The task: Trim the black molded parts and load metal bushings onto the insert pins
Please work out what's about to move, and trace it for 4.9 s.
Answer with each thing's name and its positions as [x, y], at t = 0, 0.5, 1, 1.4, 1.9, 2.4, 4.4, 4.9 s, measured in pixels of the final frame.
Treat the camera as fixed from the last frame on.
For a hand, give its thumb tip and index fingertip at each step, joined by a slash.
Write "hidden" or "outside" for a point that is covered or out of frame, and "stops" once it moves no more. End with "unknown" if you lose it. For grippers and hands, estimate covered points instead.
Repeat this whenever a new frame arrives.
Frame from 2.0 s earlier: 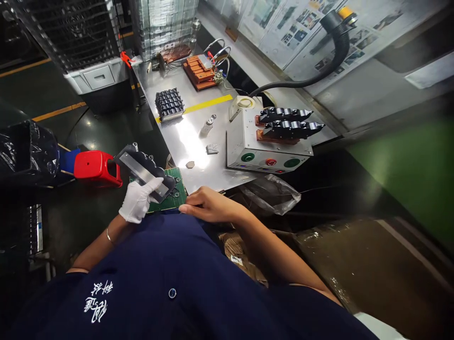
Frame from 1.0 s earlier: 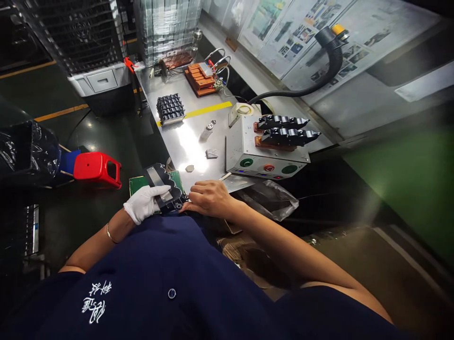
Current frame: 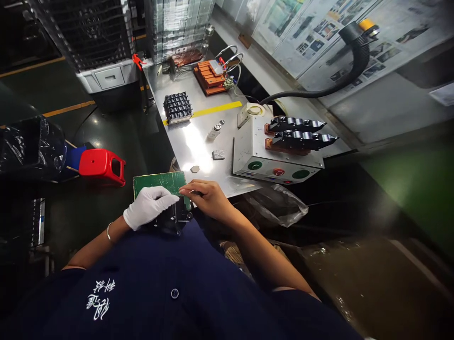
slim trimming knife: [186, 194] [187, 196] [192, 202] [193, 199] [195, 202] [197, 205] [195, 191] [195, 192]
left hand: [178, 197]/[171, 206] [174, 191]/[168, 200] [175, 192]/[167, 201] [174, 191]/[167, 201] [176, 196]/[167, 205] [172, 186]/[165, 198] unknown
right hand: [180, 192]/[177, 194] [187, 195]/[197, 209] [195, 202]/[206, 217] [192, 201]/[200, 215] [194, 230]/[196, 219] [183, 214]/[195, 209] [196, 192]/[193, 198] [192, 191]/[191, 199]

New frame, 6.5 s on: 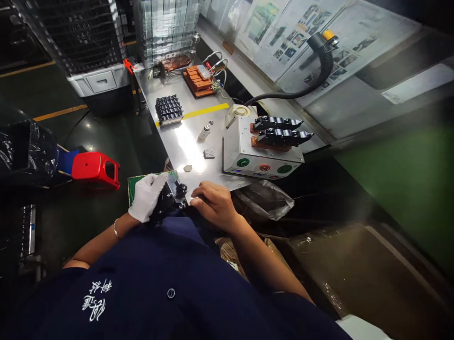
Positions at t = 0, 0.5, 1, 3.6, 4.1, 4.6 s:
black molded part with metal strip: [169, 197] [169, 200] [181, 183] hidden hidden hidden
black molded part with metal strip: [283, 138] [283, 138] [283, 138] [306, 125] hidden hidden
right hand: [187, 201]/[192, 203] [183, 198]/[195, 202] [194, 182]/[192, 190] [231, 210]/[229, 213] [218, 232]/[220, 233] outside

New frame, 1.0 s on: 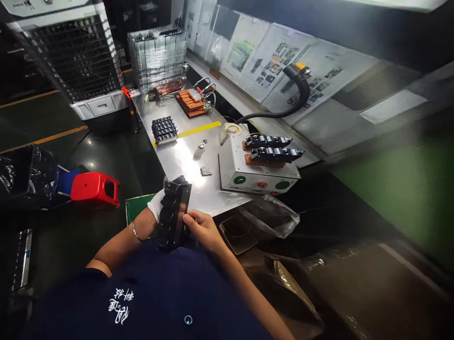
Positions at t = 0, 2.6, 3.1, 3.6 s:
black molded part with metal strip: [275, 155] [293, 148] hidden hidden
right hand: [186, 212]/[186, 219] [231, 232]/[230, 235] [220, 259]/[222, 260] outside

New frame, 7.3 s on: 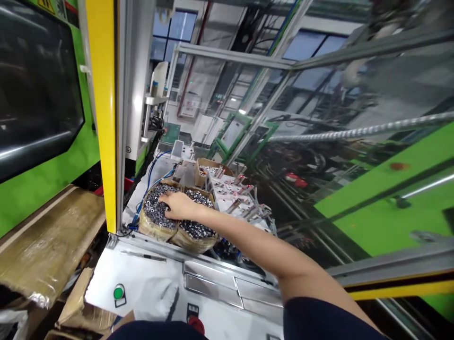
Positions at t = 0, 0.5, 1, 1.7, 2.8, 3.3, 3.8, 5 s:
handful of metal bushings: hidden hidden [196, 250] [200, 253] [205, 257] [213, 252] [205, 252] [192, 249]
right hand: [166, 213]/[160, 204] [166, 207]/[161, 210] [221, 212]/[217, 217] [260, 209]/[248, 208] [258, 205]/[255, 208] [224, 251]/[212, 239] [210, 247]/[206, 247] [249, 189]/[243, 188]

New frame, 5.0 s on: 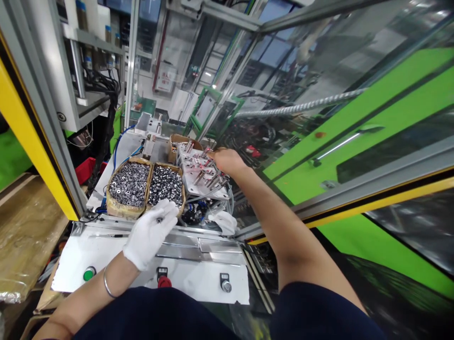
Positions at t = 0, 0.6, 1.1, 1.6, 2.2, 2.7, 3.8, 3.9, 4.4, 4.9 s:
handful of metal bushings: [160, 220] [153, 219] [154, 205] hidden hidden hidden hidden hidden hidden hidden
left hand: [162, 212]/[165, 200] [154, 206]/[160, 204] [140, 194]/[159, 189] [159, 198]/[163, 187] [143, 188]/[135, 169] [139, 194]/[136, 175] [158, 176]/[166, 173] [158, 176]/[166, 174] [164, 180]/[169, 177] [168, 180]/[170, 180]
right hand: [214, 159]/[209, 159] [208, 148]/[205, 145] [209, 149]/[202, 146] [158, 211]/[157, 208] [200, 144]/[194, 148] [196, 148]/[190, 146] [165, 184]/[160, 185] [166, 186]/[161, 188] [171, 172]/[168, 172] [195, 158]/[190, 155]

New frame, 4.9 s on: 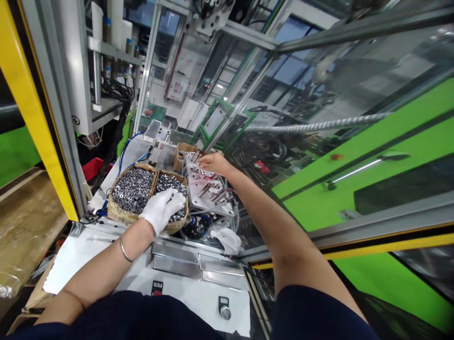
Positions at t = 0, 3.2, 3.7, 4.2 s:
left hand: [172, 189]/[174, 189] [174, 191]/[176, 191] [178, 187]/[179, 196] [175, 192]/[181, 198]
right hand: [201, 168]/[196, 165] [198, 176]/[195, 175] [178, 196]/[176, 197] unknown

